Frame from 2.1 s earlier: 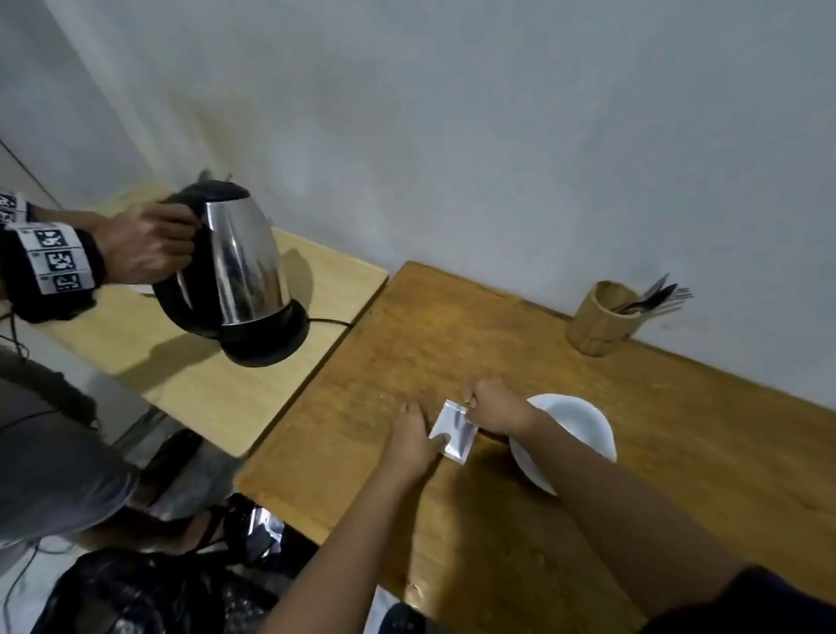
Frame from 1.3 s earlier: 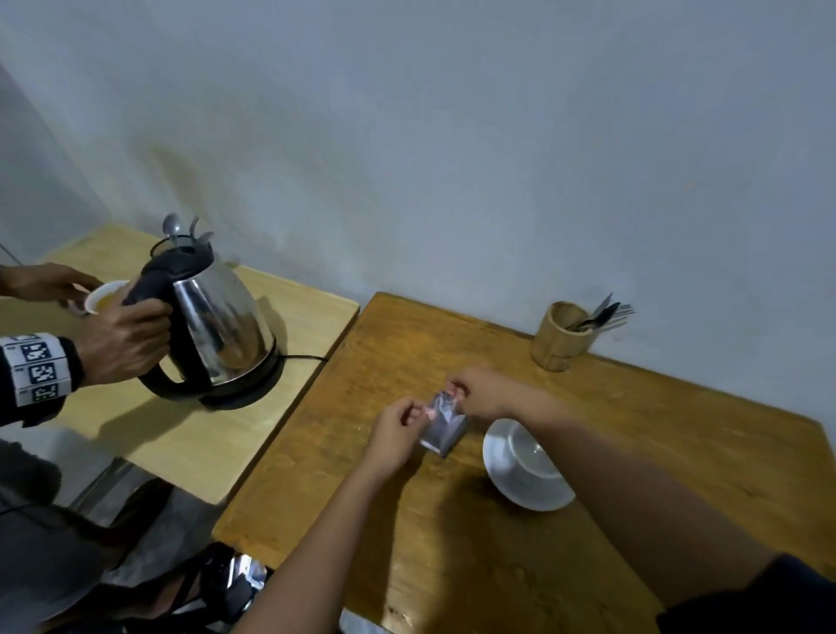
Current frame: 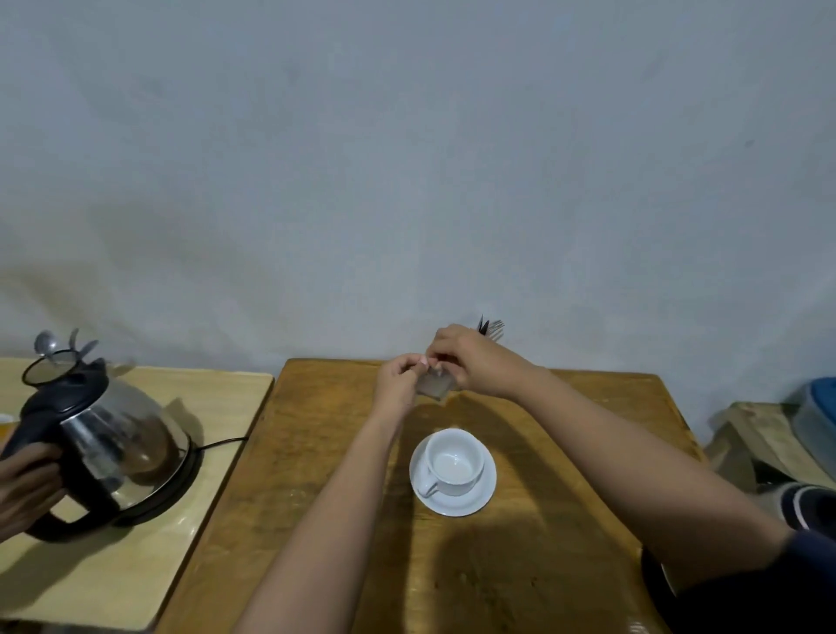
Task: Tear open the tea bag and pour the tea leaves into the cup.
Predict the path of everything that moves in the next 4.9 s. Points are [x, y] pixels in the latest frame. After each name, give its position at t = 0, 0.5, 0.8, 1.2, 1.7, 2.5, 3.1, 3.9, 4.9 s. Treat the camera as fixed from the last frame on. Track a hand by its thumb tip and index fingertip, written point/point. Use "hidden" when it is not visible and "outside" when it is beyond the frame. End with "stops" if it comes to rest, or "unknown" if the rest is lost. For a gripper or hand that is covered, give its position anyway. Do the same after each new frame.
silver foil tea sachet: [436, 382] [351, 390] [324, 394] [310, 392] [305, 402] [267, 467] [348, 413] [480, 411] [462, 447]
torn silver foil strip: hidden hidden hidden [326, 389] [374, 452] [345, 537] [331, 547] stops
left hand: [428, 360]/[434, 362] [340, 364]/[349, 371] [315, 366]/[323, 380] [295, 366]/[303, 376] [276, 381]/[282, 379] [241, 450]/[248, 448] [328, 395]/[332, 390] [464, 414]/[459, 389] [444, 442]/[447, 444]
right hand: [440, 364]/[433, 369] [373, 381]/[373, 387] [349, 390]/[343, 396] [346, 378]/[345, 386] [400, 433]/[391, 430] [369, 512]/[358, 517] [361, 434]/[368, 427] [493, 411]/[492, 410] [471, 432]/[460, 432]

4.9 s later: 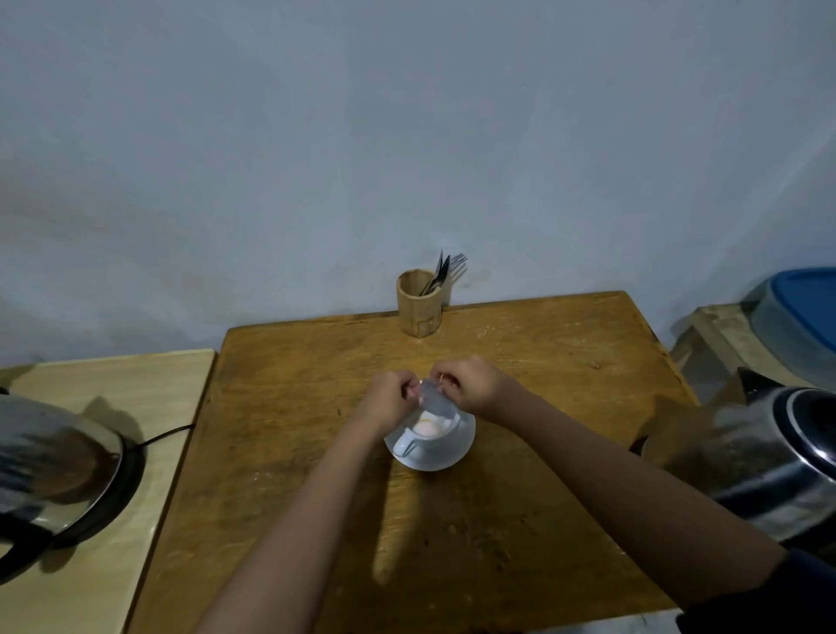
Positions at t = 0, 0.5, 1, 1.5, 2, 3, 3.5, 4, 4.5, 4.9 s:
silver foil tea sachet: [436, 400] [423, 412] [421, 415] [417, 414] [412, 407] [289, 510] [297, 537] [308, 552] [314, 568] [345, 591]
left hand: [416, 398]/[420, 400] [414, 401]/[417, 401] [420, 391]/[426, 386] [415, 381]/[421, 380] [411, 377]/[417, 374] [297, 478]/[303, 472] [305, 520]/[311, 500] [319, 532]/[316, 501] [320, 539]/[319, 507] [354, 490]/[354, 469]
right hand: [444, 383]/[432, 385] [439, 388]/[438, 393] [441, 393]/[443, 398] [436, 394]/[439, 400] [434, 390]/[436, 394] [329, 487]/[332, 456] [333, 517]/[334, 505] [342, 531]/[340, 492] [354, 542]/[349, 502] [482, 529]/[475, 517]

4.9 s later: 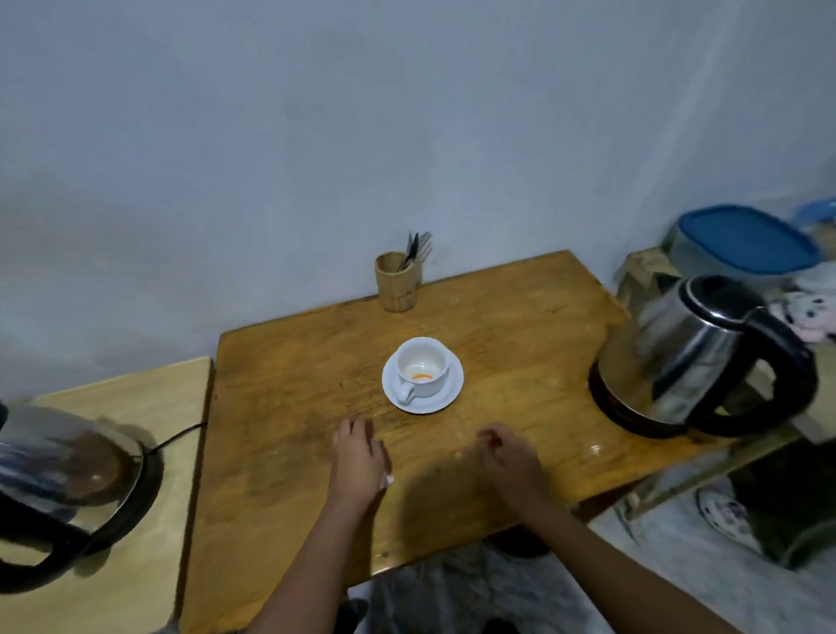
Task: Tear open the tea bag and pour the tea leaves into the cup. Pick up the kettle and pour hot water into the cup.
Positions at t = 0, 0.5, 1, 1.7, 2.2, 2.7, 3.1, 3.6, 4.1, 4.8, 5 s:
silver foil tea sachet: [387, 478] [395, 450] stops
steel electric kettle with black handle: [686, 356] [686, 356] [689, 355] [654, 291] [529, 332] [520, 321] [512, 316] [504, 313] stops
left hand: [372, 433]/[368, 419] [411, 387]/[414, 387] [410, 386]/[418, 394] [415, 386]/[416, 389] [406, 382]/[409, 381] [399, 377]/[401, 375] stops
right hand: [486, 439]/[478, 433] outside [821, 358]/[787, 362] [795, 234]/[768, 265] [578, 243]/[578, 274] [522, 240]/[542, 257] [496, 241]/[515, 260] [483, 245]/[504, 265] stops

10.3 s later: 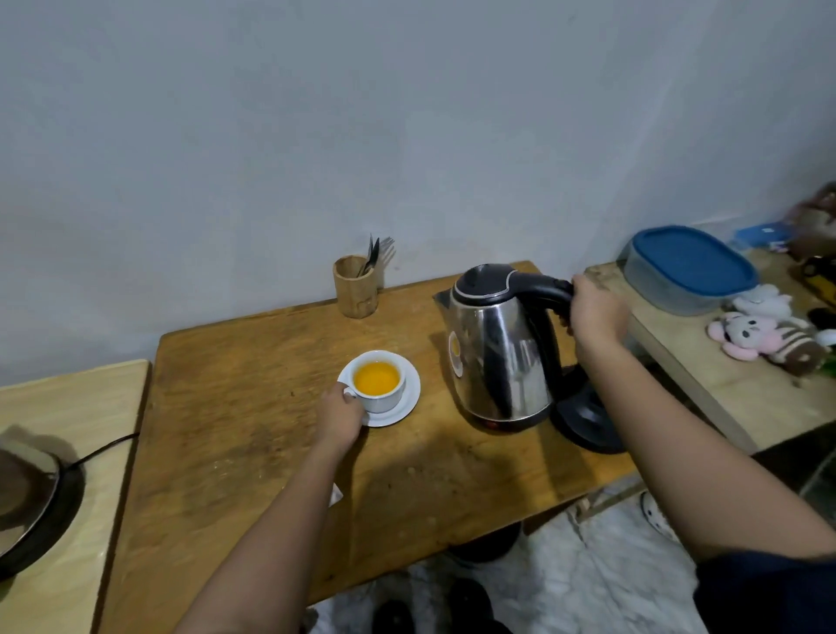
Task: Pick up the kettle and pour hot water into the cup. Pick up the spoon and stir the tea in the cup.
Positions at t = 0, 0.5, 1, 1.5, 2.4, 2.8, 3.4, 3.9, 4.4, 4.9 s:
steel electric kettle with black handle: [503, 349] [613, 358] [626, 365] [630, 368] [636, 374] [637, 350] stops
metal spoon: [371, 259] [371, 259] [371, 259] [371, 259] [371, 259] [371, 259] [371, 259] [371, 259] [374, 256] [372, 198]
right hand: [572, 277]/[561, 300] [720, 341]/[701, 350] [750, 366]/[717, 383] [757, 373]/[734, 390] [753, 365]/[727, 365] [724, 326]/[720, 319] [431, 292]/[422, 294] [372, 274]/[372, 274] [370, 261]/[369, 262] [363, 199]/[361, 197]

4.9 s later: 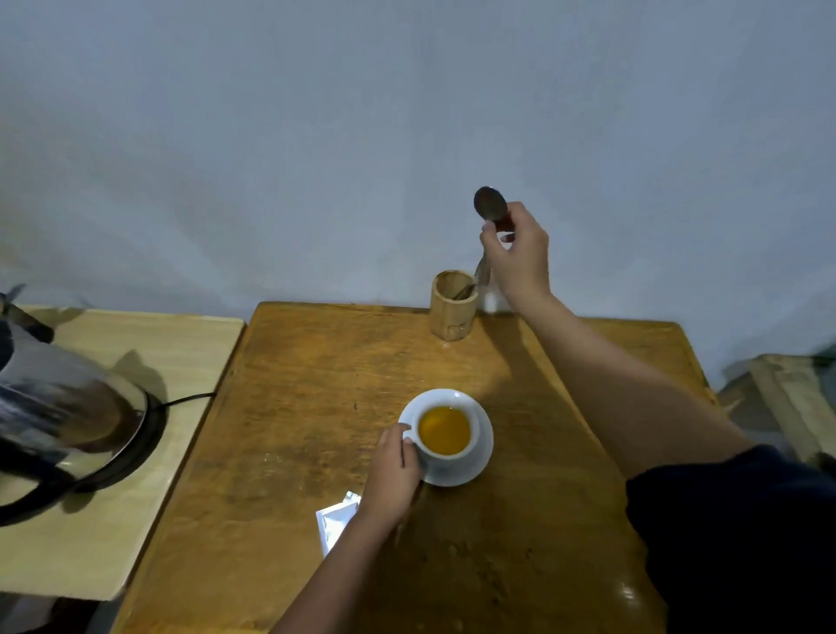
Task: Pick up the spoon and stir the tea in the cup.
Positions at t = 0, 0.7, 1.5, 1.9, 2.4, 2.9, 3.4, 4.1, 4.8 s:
metal spoon: [499, 225] [477, 416] [450, 414] [453, 424] [458, 416] [446, 431] [463, 419] [462, 411] [450, 416]
right hand: [488, 224]/[486, 219] [488, 412]/[490, 412] [443, 401]/[444, 407] [442, 399]/[446, 412] [459, 396]/[456, 407] [441, 406]/[442, 417] [450, 398]/[447, 402] [454, 391]/[452, 399] [441, 398]/[438, 403]

